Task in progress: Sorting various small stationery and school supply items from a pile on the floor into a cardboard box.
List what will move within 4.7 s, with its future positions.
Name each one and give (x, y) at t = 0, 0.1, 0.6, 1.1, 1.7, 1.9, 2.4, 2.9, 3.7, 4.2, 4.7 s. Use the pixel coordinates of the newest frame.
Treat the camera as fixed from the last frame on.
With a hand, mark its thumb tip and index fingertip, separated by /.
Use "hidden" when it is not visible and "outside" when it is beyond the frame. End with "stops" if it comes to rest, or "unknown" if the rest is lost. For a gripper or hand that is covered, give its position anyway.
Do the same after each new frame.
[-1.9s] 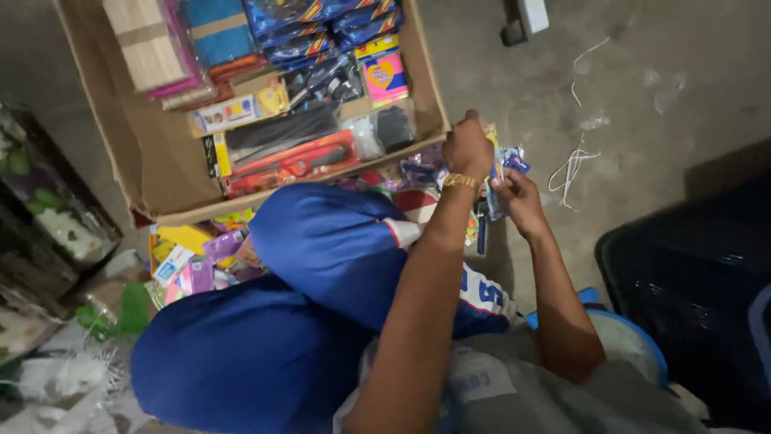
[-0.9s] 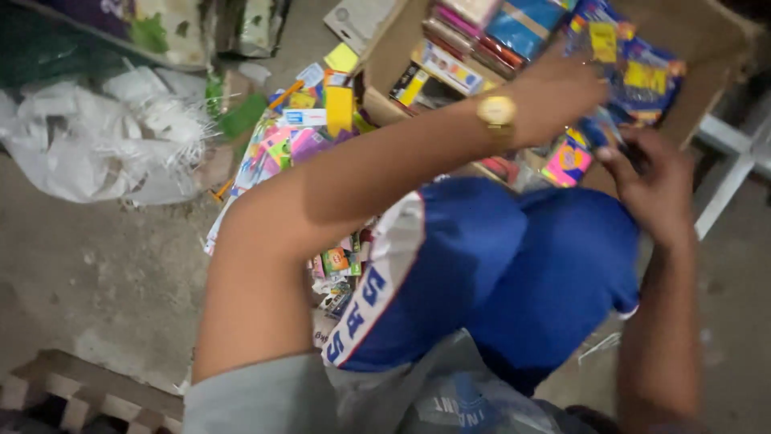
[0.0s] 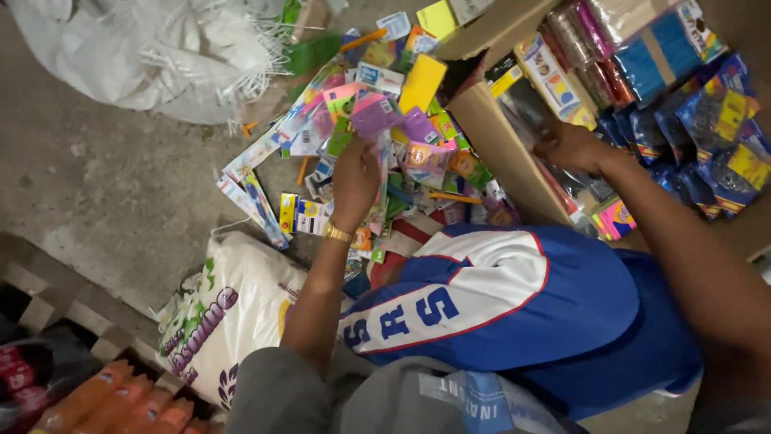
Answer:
pink toothbrush pack: (382, 169) (378, 174) (380, 170) (457, 121) (513, 85) (516, 102) (519, 140) hidden hidden (519, 141) (519, 141)
blue razor on a yellow card: hidden hidden hidden hidden hidden hidden hidden hidden (377, 171) (451, 85) (520, 82)
left hand: (374, 155)/(373, 146) (369, 169)/(360, 153) (384, 177)/(380, 179) (454, 144)/(460, 138) (514, 67)/(510, 66) (515, 80)/(518, 48) (511, 120)/(513, 116) (359, 158)/(361, 150) (363, 171)/(361, 166) (446, 114)/(444, 102) (517, 109)/(526, 95)
right hand: (534, 148)/(540, 129) (534, 153)/(535, 135) (505, 124)/(500, 116) (501, 163)/(492, 150) (592, 132)/(590, 112) (585, 143)/(579, 125) (547, 165)/(538, 152) (488, 152)/(491, 147) (400, 179)/(395, 169) (465, 125)/(464, 107) (538, 126)/(539, 117)

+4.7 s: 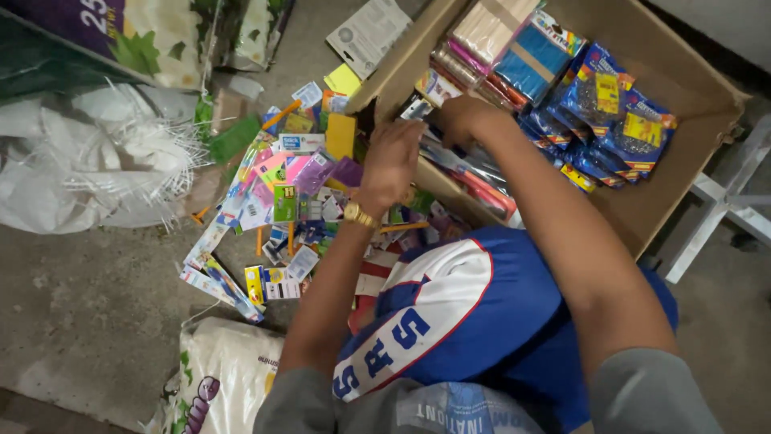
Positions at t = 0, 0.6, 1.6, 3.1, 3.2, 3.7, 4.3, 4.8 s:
blue razor on a yellow card: (419, 115) (435, 90) (431, 131) stops
yellow watercolor paint box: (441, 88) (441, 88) (441, 88) (494, 115) (492, 116) (491, 101) (475, 109) (476, 105)
left hand: (416, 140)/(423, 126) (392, 140)/(405, 118) (335, 160)/(311, 143) (461, 98)/(458, 97) (459, 98)/(454, 97) (470, 98)/(458, 96) (460, 101)/(457, 99) (483, 96)/(471, 95)
right hand: (449, 148)/(450, 140) (427, 116)/(429, 104) (365, 180)/(347, 153) (544, 140)/(536, 135) (536, 140)/(530, 136) (533, 143)/(527, 141) (509, 135)/(512, 123) (508, 132)/(513, 110)

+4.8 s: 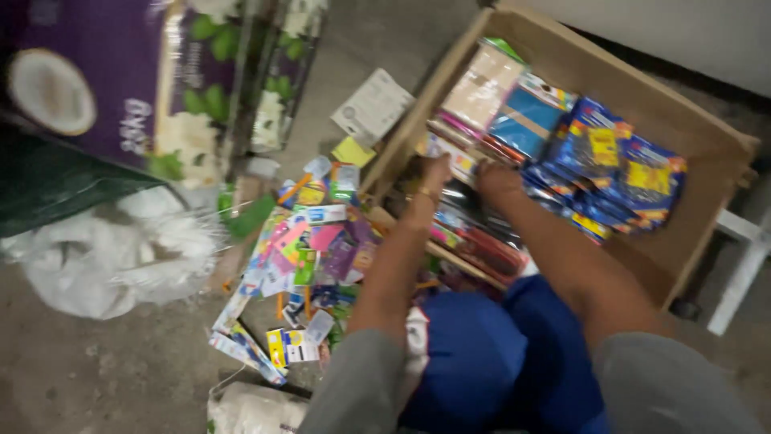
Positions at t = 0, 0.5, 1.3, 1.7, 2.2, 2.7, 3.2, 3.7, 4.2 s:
yellow watercolor paint box: (451, 157) (474, 158) stops
blue scourer pack with white back: (372, 106) (372, 106) (335, 94) (422, 24) (659, 112) (621, 176) (632, 194) hidden hidden
left hand: (457, 147)/(447, 146) (329, 94)/(336, 95) (305, 99)/(317, 90) (403, 81)/(391, 56) (638, 145)/(624, 137) (622, 192)/(614, 176) (597, 200)/(598, 191) unknown
right hand: (483, 180)/(486, 159) (398, 122)/(396, 114) (340, 104)/(334, 77) (454, 60)/(463, 37) (700, 157)/(698, 149) (655, 200)/(662, 200) (644, 215)/(676, 197) unknown

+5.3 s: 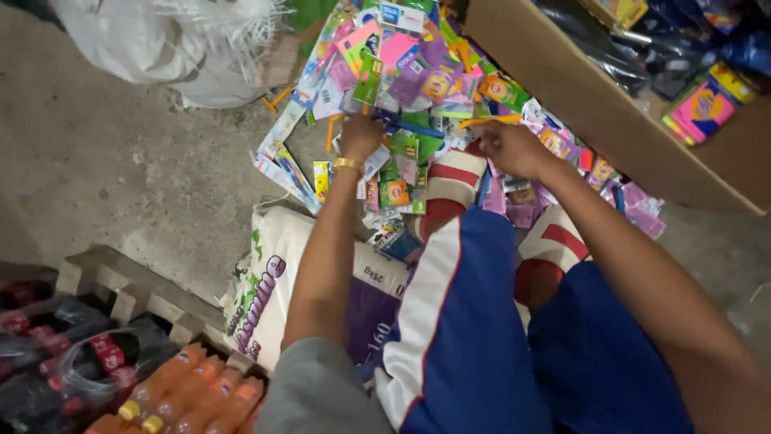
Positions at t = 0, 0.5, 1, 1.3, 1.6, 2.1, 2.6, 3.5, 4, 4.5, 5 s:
orange disposable razor: (365, 113) (361, 115) (396, 87) outside outside (737, 108) (731, 114) (720, 125) stops
orange disposable razor: (489, 121) (489, 121) (489, 121) (489, 121) (489, 121) (489, 121) (489, 121) (489, 121) (504, 137) (512, 126) (707, 27)
left hand: (382, 124)/(374, 129) (368, 118)/(362, 124) (380, 83)/(382, 90) outside (701, 22)/(687, 26) (661, 105)/(613, 114) (697, 143)/(674, 138) (542, 67)/(546, 51) (470, 138)/(473, 128) (495, 113)/(482, 118) outside
right hand: (484, 147)/(477, 130) (489, 150)/(481, 141) (483, 144)/(471, 115) (584, 77)/(576, 45) (768, 44)/(765, 13) (661, 144)/(668, 142) (687, 110)/(702, 111) (629, 67)/(618, 63) (527, 151)/(520, 139) (544, 139)/(543, 142) (690, 79)/(684, 75)

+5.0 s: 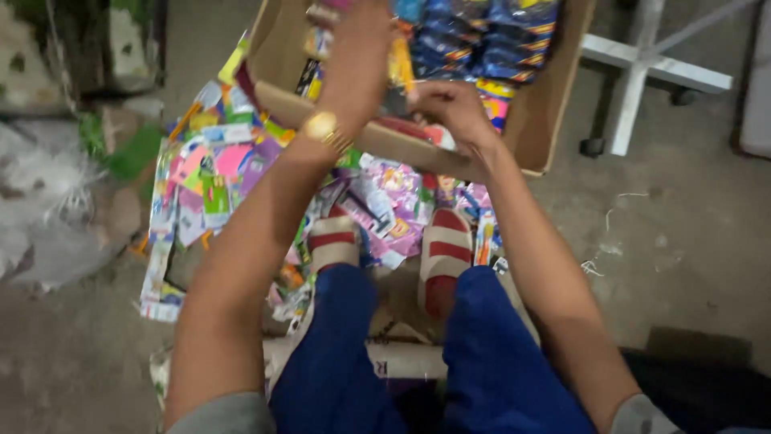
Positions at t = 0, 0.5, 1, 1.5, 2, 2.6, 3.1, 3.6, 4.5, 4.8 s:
orange disposable razor: (480, 116) (480, 116) (480, 116) (480, 116) (480, 116) (480, 116) (480, 116) (480, 116) (506, 88) hidden
orange disposable razor: (405, 66) (490, 114) (509, 111) (504, 93) (500, 100) (495, 107) stops
neon sticky note pack with green header: hidden hidden hidden hidden hidden hidden (328, 146) (356, 93) (543, 89) (527, 94)
left hand: (395, 34)/(392, 13) (488, 135)/(481, 137) (514, 133)/(514, 129) (517, 123)/(515, 123) (450, 99)/(446, 68) (328, 172)/(325, 166) (316, 155)/(313, 147) (351, 100)/(343, 110) (508, 107)/(506, 107) (497, 111)/(493, 103)
right hand: (414, 102)/(411, 99) (495, 115)/(494, 102) (488, 123)/(481, 108) (504, 115)/(495, 105) (429, 88)/(431, 85) (361, 184)/(358, 182) (356, 177)/(350, 172) (377, 114)/(375, 110) (547, 109)/(552, 104) (519, 116)/(523, 112)

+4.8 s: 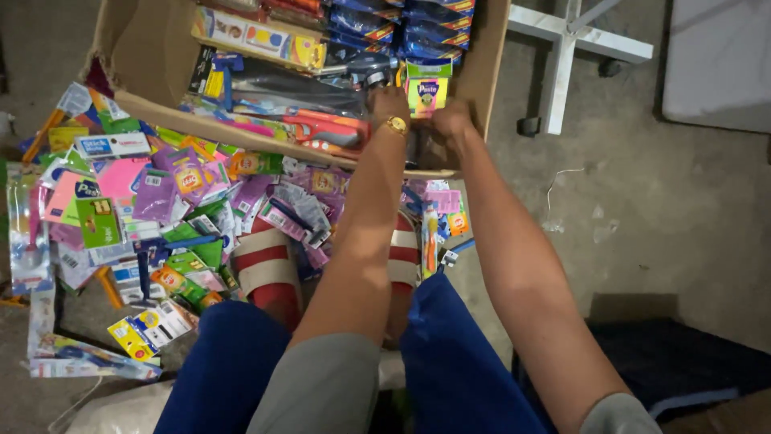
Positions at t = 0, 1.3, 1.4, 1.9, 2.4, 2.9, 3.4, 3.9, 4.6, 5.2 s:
orange disposable razor: hidden (391, 74) (388, 81) (362, 133) stops
neon sticky note pack with green header: (426, 89) (410, 102) stops
dark blue razor in clear packet: (283, 228) (283, 228) (283, 228) (283, 228) (283, 228) (302, 231) (287, 197) (280, 82) (381, 80) hidden
left hand: (401, 107)/(398, 98) (410, 111)/(408, 106) (403, 111)/(404, 101) (258, 180)/(259, 180) (279, 246)/(284, 231) (284, 240)/(291, 234) (262, 237)/(268, 229) (277, 114)/(274, 94) (373, 147)/(370, 136) (356, 146)/(356, 134)
right hand: (421, 115)/(425, 109) (405, 122)/(409, 110) (404, 116)/(403, 103) (290, 186)/(273, 184) (314, 250)/(321, 241) (302, 260)/(305, 243) (296, 204)/(292, 215) (297, 144)/(295, 121) (376, 122)/(390, 124) (412, 123)/(416, 126)

